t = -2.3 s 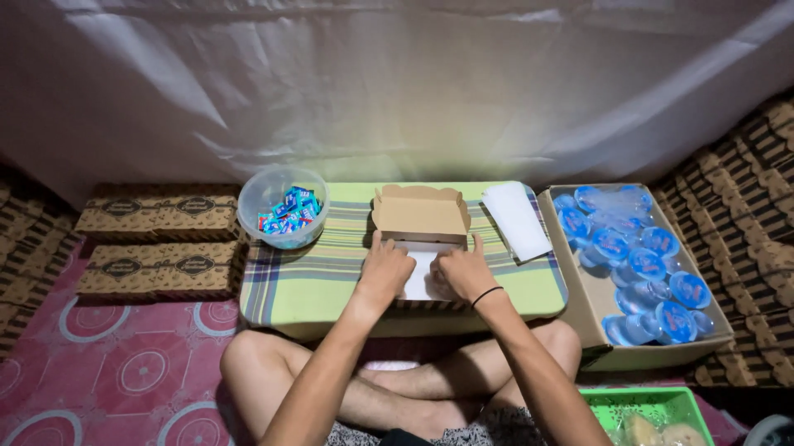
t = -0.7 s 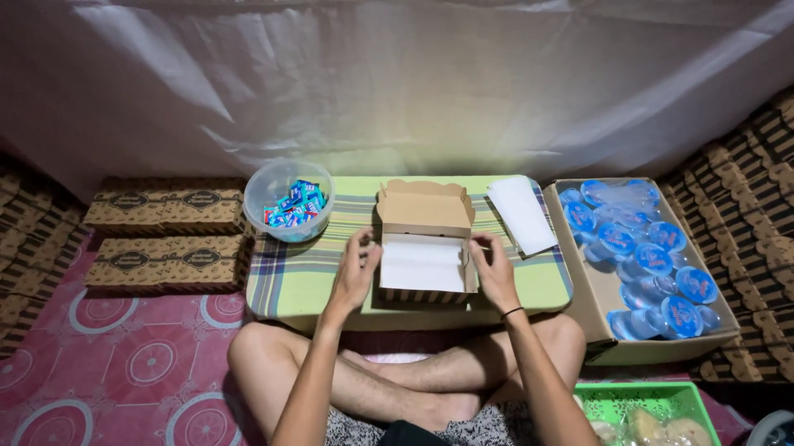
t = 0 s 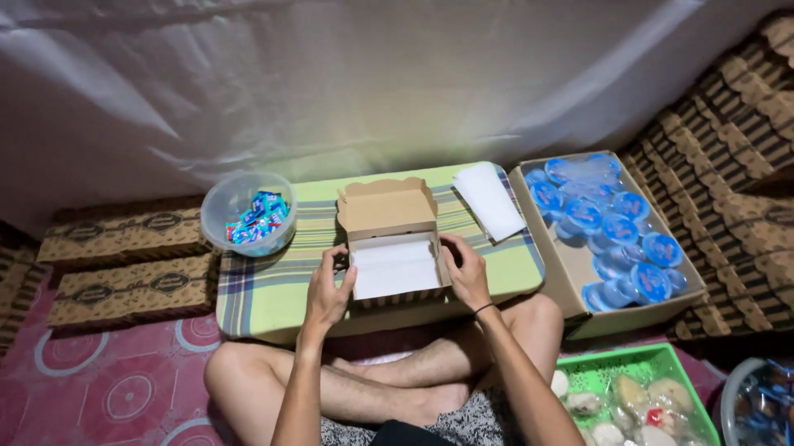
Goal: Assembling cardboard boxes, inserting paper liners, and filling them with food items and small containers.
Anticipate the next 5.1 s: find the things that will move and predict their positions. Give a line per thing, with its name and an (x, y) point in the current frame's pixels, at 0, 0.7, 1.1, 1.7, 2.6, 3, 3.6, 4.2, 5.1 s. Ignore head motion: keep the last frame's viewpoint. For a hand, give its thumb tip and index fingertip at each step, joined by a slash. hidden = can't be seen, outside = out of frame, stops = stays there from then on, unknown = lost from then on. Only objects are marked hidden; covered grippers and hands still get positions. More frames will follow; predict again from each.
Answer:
clear water cup with blue lid: (600, 297) (600, 297) (595, 291) (547, 253) (378, 305) (384, 300) (388, 303) (395, 311) (405, 316)
left hand: (354, 270)/(347, 254) (354, 269)/(346, 253) (354, 269)/(346, 252) (334, 258)/(330, 254) (361, 295)/(358, 272) (380, 299)/(360, 272) (377, 296)/(369, 271) (387, 300)/(374, 270) (386, 295)/(388, 288)
right hand: (443, 248)/(438, 235) (617, 271)/(617, 277) (614, 275)/(610, 280) (567, 245)/(554, 255) (409, 317)/(404, 291) (386, 335)/(404, 284) (411, 318)/(399, 296) (408, 312)/(412, 268) (419, 305)/(415, 270)

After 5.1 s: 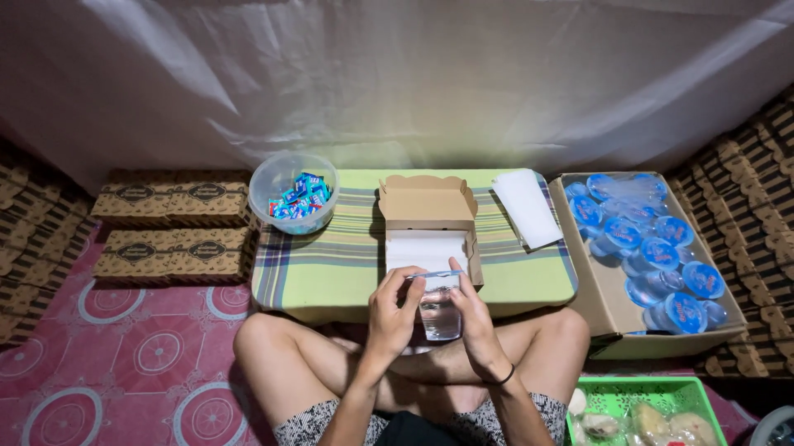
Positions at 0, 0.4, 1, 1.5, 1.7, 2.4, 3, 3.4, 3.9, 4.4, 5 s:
clear water cup with blue lid: (438, 305) (427, 305) (414, 250) (409, 263) stops
small blue and red wrapped candy: hidden hidden hidden hidden hidden hidden hidden hidden hidden (344, 218) (429, 285)
left hand: (424, 281)/(425, 274) (419, 277)/(416, 278) (409, 222)/(409, 226) (402, 236)/(394, 244) (401, 238)/(396, 246) (407, 240)/(400, 246) (330, 208)/(336, 206) (280, 186)/(283, 188) (270, 180)/(273, 187) (337, 231)/(345, 222) (426, 297)/(420, 272)
right hand: (453, 295)/(451, 261) (437, 299)/(441, 269) (422, 240)/(432, 217) (414, 256)/(424, 244) (413, 256)/(422, 243) (423, 250)/(425, 239) (502, 248)/(499, 238) (495, 250)/(491, 238) (495, 251)/(489, 244) (501, 256)/(494, 249) (444, 295)/(438, 285)

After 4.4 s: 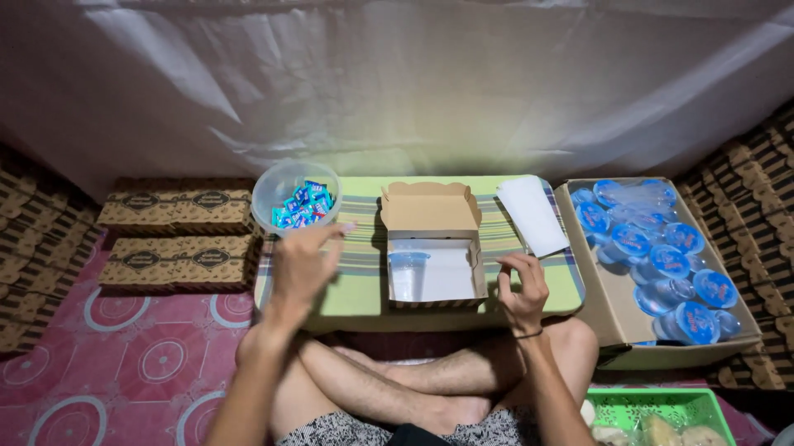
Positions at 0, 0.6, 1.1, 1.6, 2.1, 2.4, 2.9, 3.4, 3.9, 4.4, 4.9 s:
small blue and red wrapped candy: (346, 228) (430, 296) (430, 303) (434, 294) (436, 298) (438, 299) (421, 264) (409, 242) hidden hidden hidden
left hand: (339, 241)/(346, 232) (427, 309)/(421, 283) (429, 306)/(429, 298) (437, 299)/(435, 289) (434, 302)/(436, 300) (435, 302)/(432, 301) (411, 270)/(413, 269) (404, 237)/(400, 241) (373, 236)/(373, 232) (376, 263)/(377, 254) (375, 263)/(379, 255)
right hand: (504, 266)/(497, 259) (445, 306)/(440, 296) (445, 317)/(441, 310) (447, 300)/(442, 295) (439, 302)/(437, 294) (436, 303)/(439, 288) (479, 281)/(473, 268) (498, 270)/(491, 262) (522, 253)/(524, 245) (616, 256)/(607, 232) (621, 234)/(618, 224)

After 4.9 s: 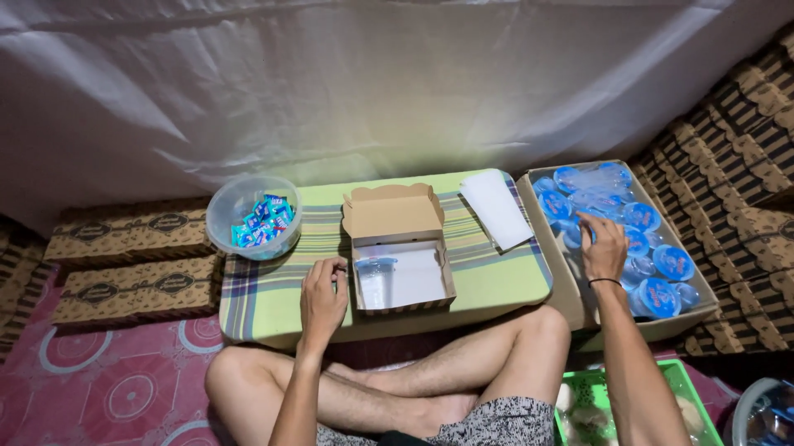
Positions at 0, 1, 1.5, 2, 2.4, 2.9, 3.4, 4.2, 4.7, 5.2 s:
thin clear wrapped straw: hidden (396, 298) (397, 271) (387, 258) (410, 262) stops
Susu Vanila bread packet: hidden hidden hidden hidden hidden hidden hidden outside outside (760, 360)
left hand: (342, 275)/(346, 266) (390, 298)/(389, 297) (360, 278)/(362, 276) (347, 278)/(349, 277) (348, 279)/(351, 277) (358, 282)/(353, 267) (356, 282)/(354, 261) (358, 281)/(356, 263) stops
right hand: (579, 223)/(576, 214) (409, 304)/(404, 299) (416, 274)/(415, 271) (403, 247)/(404, 251) (413, 255)/(408, 254) (480, 261)/(486, 238) (741, 337)/(751, 326) outside outside (766, 353)/(784, 359)

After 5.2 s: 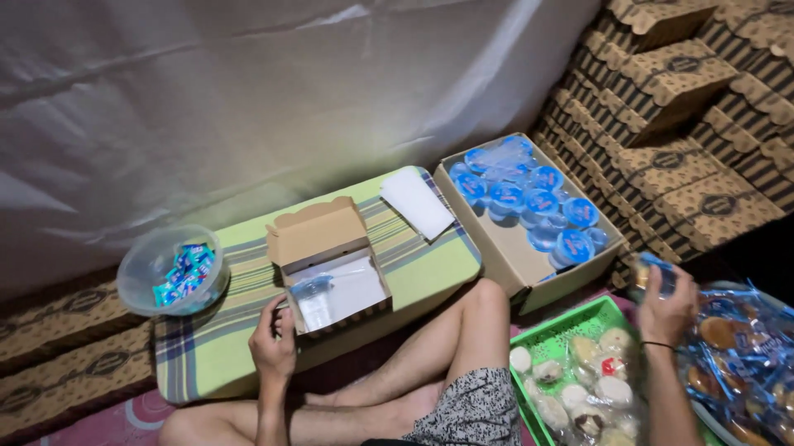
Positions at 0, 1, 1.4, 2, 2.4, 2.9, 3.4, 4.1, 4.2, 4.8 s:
Susu Vanila bread packet: (653, 278) (319, 306) (323, 319) (338, 339) (341, 338) (344, 350) (331, 341) (333, 345) (333, 344) (337, 353)
left hand: (290, 313)/(283, 297) (292, 336)/(307, 311) (308, 335)/(312, 307) (291, 324)/(316, 317) (298, 319)/(318, 318) (294, 342)/(294, 313) (302, 331)/(304, 323) (294, 327)/(294, 325) (292, 329)/(294, 326) (299, 324)/(302, 332)
right hand: (654, 271)/(669, 272) (349, 318)/(329, 294) (333, 359)/(332, 318) (360, 303)/(353, 295) (355, 296)/(349, 297) (359, 311)/(350, 302) (357, 315)/(352, 288) (361, 323)/(355, 306) (362, 319)/(356, 308) (364, 306)/(366, 305)

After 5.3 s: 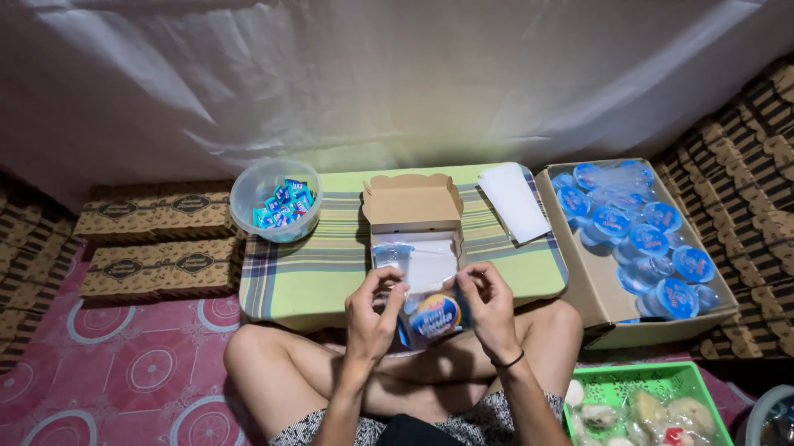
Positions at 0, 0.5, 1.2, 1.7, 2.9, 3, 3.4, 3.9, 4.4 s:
Susu Vanila bread packet: (431, 316) (422, 328) (432, 311) (427, 287) (431, 251) (434, 253) (434, 255) (433, 245) (435, 241)
left hand: (402, 283)/(403, 275) (426, 295)/(420, 290) (415, 291)/(407, 278) (408, 293)/(395, 268) (414, 254)/(405, 240) (420, 256)/(410, 244) (421, 255)/(405, 240) (420, 244)/(407, 212) (424, 241)/(411, 225)
right hand: (460, 274)/(459, 274) (446, 284)/(442, 277) (458, 275)/(457, 271) (459, 291)/(456, 284) (458, 252)/(464, 237) (460, 255)/(465, 237) (465, 252)/(469, 240) (459, 243)/(466, 227) (453, 243)/(455, 217)

